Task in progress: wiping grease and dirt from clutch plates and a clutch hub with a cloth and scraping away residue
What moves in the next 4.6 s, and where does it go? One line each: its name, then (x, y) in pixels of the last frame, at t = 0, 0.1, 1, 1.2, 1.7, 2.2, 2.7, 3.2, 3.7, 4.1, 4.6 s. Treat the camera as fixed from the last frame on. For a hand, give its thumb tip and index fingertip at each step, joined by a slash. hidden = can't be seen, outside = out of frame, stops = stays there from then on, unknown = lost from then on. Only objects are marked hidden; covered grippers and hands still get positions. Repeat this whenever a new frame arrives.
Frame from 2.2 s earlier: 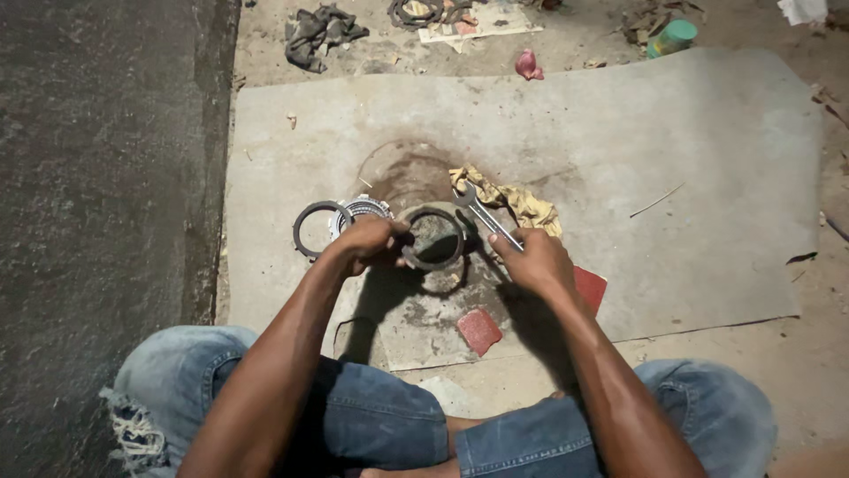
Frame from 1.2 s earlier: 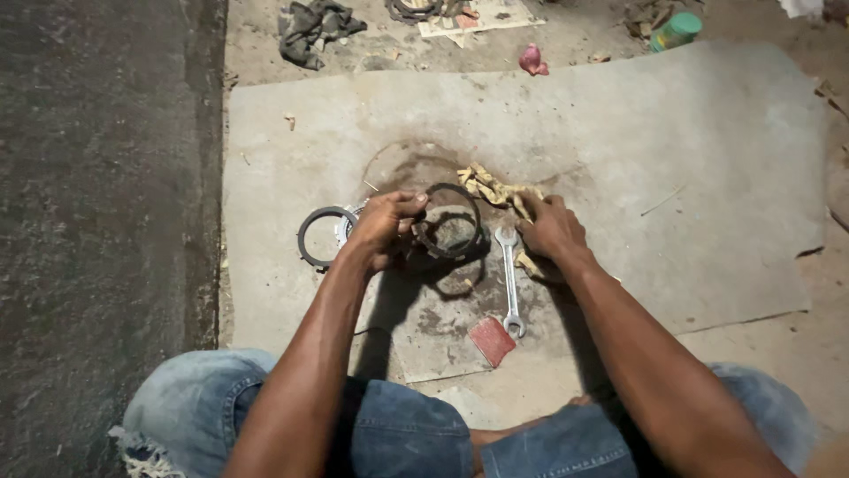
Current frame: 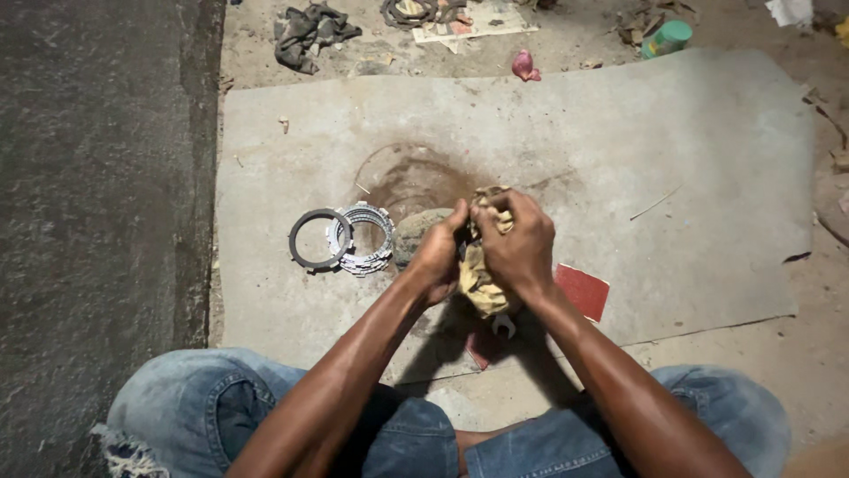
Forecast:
dark clutch plate ring: (470, 236) (475, 234) (492, 241) (486, 246) (476, 261) (489, 246) (474, 244) (463, 238) (459, 230) (452, 222) (459, 232)
stained yellow cloth: (483, 259) (488, 261) (521, 254) (486, 244) (473, 255) (496, 234) (477, 232) (465, 235) (464, 228) (464, 239) (474, 238)
left hand: (457, 203)/(491, 222) (465, 207)/(495, 228) (456, 199)/(480, 227) (463, 191)/(481, 211) (471, 218)/(479, 221) (489, 205)/(492, 222) (469, 191)/(455, 209) (449, 193)/(440, 203) (437, 188)/(433, 202) (429, 182)/(422, 195) (424, 178)/(426, 195)
right hand: (483, 212)/(487, 205) (492, 203)/(496, 199) (529, 192)/(513, 197) (497, 217)/(488, 220) (475, 229)/(485, 221) (499, 207)/(505, 202) (494, 214)/(495, 206) (510, 216)/(509, 210) (486, 209)/(475, 211) (504, 211)/(493, 213) (489, 216)/(480, 231)

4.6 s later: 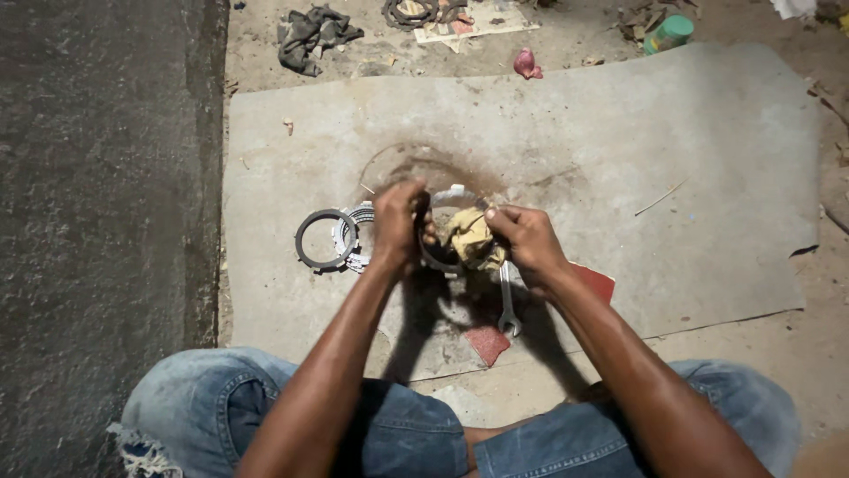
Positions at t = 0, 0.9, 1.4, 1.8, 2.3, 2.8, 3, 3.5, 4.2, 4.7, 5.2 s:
dark clutch plate ring: (456, 231) (442, 227) (476, 249) (434, 224) (468, 252) (451, 254) (451, 275) (467, 227) (455, 207) (463, 191) (425, 174)
stained yellow cloth: (472, 236) (487, 230) (481, 253) (506, 239) (477, 257) (470, 250) (477, 272) (490, 231) (475, 222) (473, 229) (534, 208)
left hand: (420, 178)/(423, 195) (412, 185)/(422, 205) (473, 210)/(471, 223) (402, 185)/(411, 203) (450, 201)/(453, 224) (438, 199)/(431, 223) (446, 231)/(435, 252) (449, 192)/(452, 211) (426, 185)/(432, 205) (432, 184)/(437, 201) (394, 185)/(412, 191)
right hand: (486, 214)/(478, 229) (520, 201)/(499, 212) (488, 215)/(487, 216) (527, 199)/(525, 192) (486, 220)/(478, 231) (466, 218)/(459, 229) (464, 235)/(460, 243) (507, 182)/(497, 200) (483, 190)/(472, 196) (485, 203)/(474, 208) (572, 162)/(544, 174)

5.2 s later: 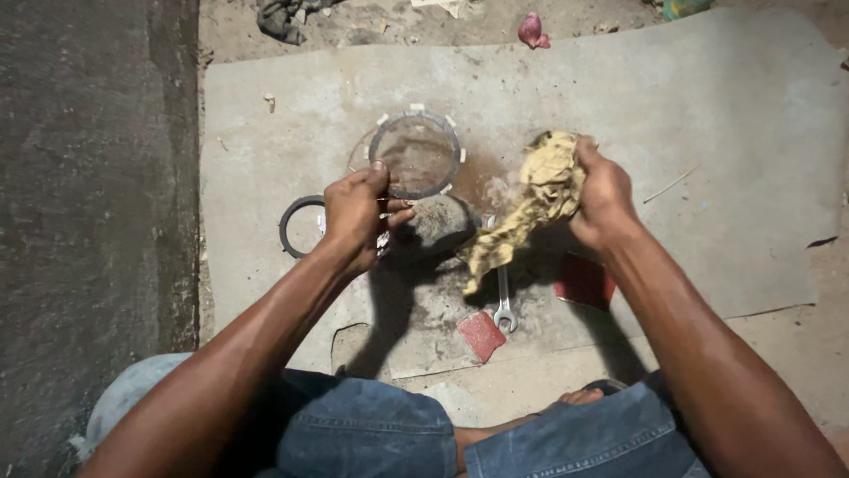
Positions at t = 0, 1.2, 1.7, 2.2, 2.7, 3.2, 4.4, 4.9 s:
dark clutch plate ring: (415, 155) (557, 115) (550, 114) (470, 162) (439, 194) (317, 109) (376, 145) (411, 187)
stained yellow cloth: (537, 197) (507, 213) (503, 216) (515, 213) (493, 241) (444, 221) (420, 239) (456, 270)
left hand: (379, 168)/(400, 174) (442, 239)/(458, 234) (442, 240)/(437, 232) (398, 144)/(410, 168) (406, 177)/(402, 194) (291, 100)/(293, 116) (356, 127)/(351, 143) (384, 183)/(387, 193)
right hand: (583, 145)/(551, 158) (568, 143)/(548, 145) (571, 136)/(554, 143) (501, 172)/(493, 183) (481, 190)/(473, 198) (433, 227)/(434, 215) (444, 219)/(430, 206) (462, 275)/(452, 263)

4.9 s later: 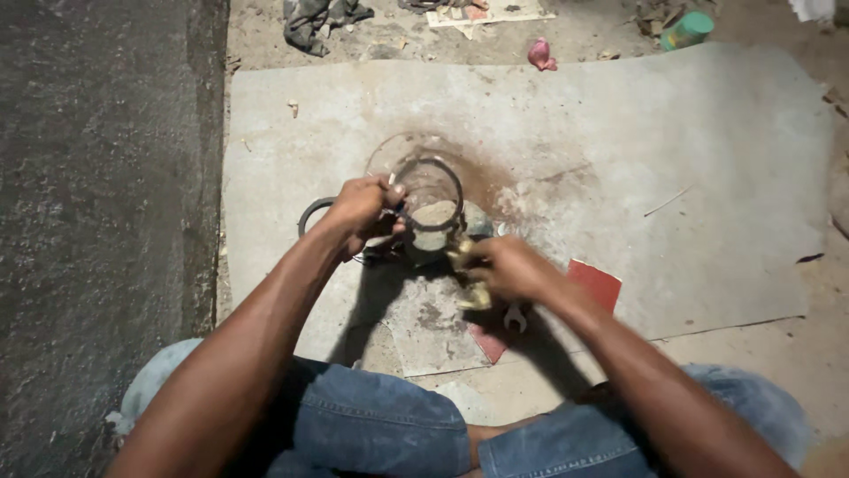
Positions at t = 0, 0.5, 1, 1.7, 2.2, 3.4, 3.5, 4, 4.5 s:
dark clutch plate ring: (426, 194) (435, 219) (427, 215) (419, 214) stops
steel open-ended wrench: (513, 305) (513, 305) (511, 272) (511, 219) (476, 241) (480, 243) (488, 233) (518, 191) (526, 205)
stained yellow cloth: (468, 272) (599, 300) (598, 279) stops
left hand: (400, 189)/(403, 198) (417, 216)/(406, 228) (453, 249)/(411, 176) (448, 251)/(403, 173) stops
right hand: (472, 278)/(462, 267) (546, 253)/(551, 245) (506, 289)/(526, 259) (519, 239)/(523, 234) (496, 251)/(494, 260) (505, 248)/(506, 250) (509, 244)/(513, 238) (529, 227)/(526, 219) (523, 228)/(522, 222)

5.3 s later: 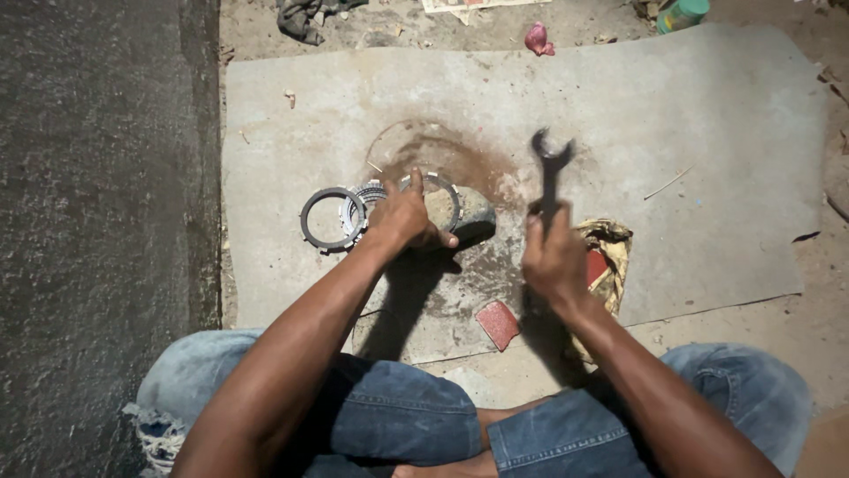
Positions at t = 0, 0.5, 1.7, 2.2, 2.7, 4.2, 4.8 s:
steel open-ended wrench: (549, 202) (495, 235) (499, 235) (524, 200) (552, 189) (530, 201) (511, 238)
left hand: (458, 247)/(411, 166) (455, 244)/(410, 164) (455, 246)/(410, 166) (453, 248)/(412, 165) (451, 246)/(413, 161) (460, 237)/(435, 162) (460, 239)/(433, 163)
right hand: (531, 225)/(535, 206) (514, 250)/(514, 220) (518, 243)/(514, 231) (527, 218)/(524, 208) (534, 211)/(536, 200) (537, 235)/(538, 227) (539, 253)/(532, 248)

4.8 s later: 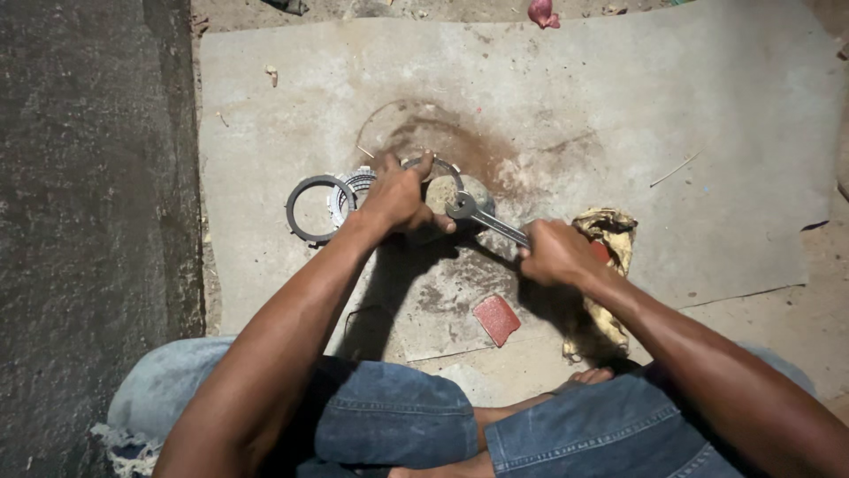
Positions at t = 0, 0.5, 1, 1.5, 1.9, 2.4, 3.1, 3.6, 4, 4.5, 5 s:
steel open-ended wrench: (505, 231) (524, 195) (524, 204) (514, 208) (527, 192) (524, 208) (514, 207) (514, 211) (525, 196) (525, 205) (507, 222)
right hand: (534, 247)/(526, 242) (533, 227)/(529, 218) (534, 237)/(528, 234) (541, 228)/(536, 227) (539, 215)/(534, 215) (535, 237)/(530, 235) (526, 240)/(525, 234) (538, 230)/(533, 225) (535, 220)/(531, 222) (535, 233)/(528, 228) (533, 235)/(529, 236)

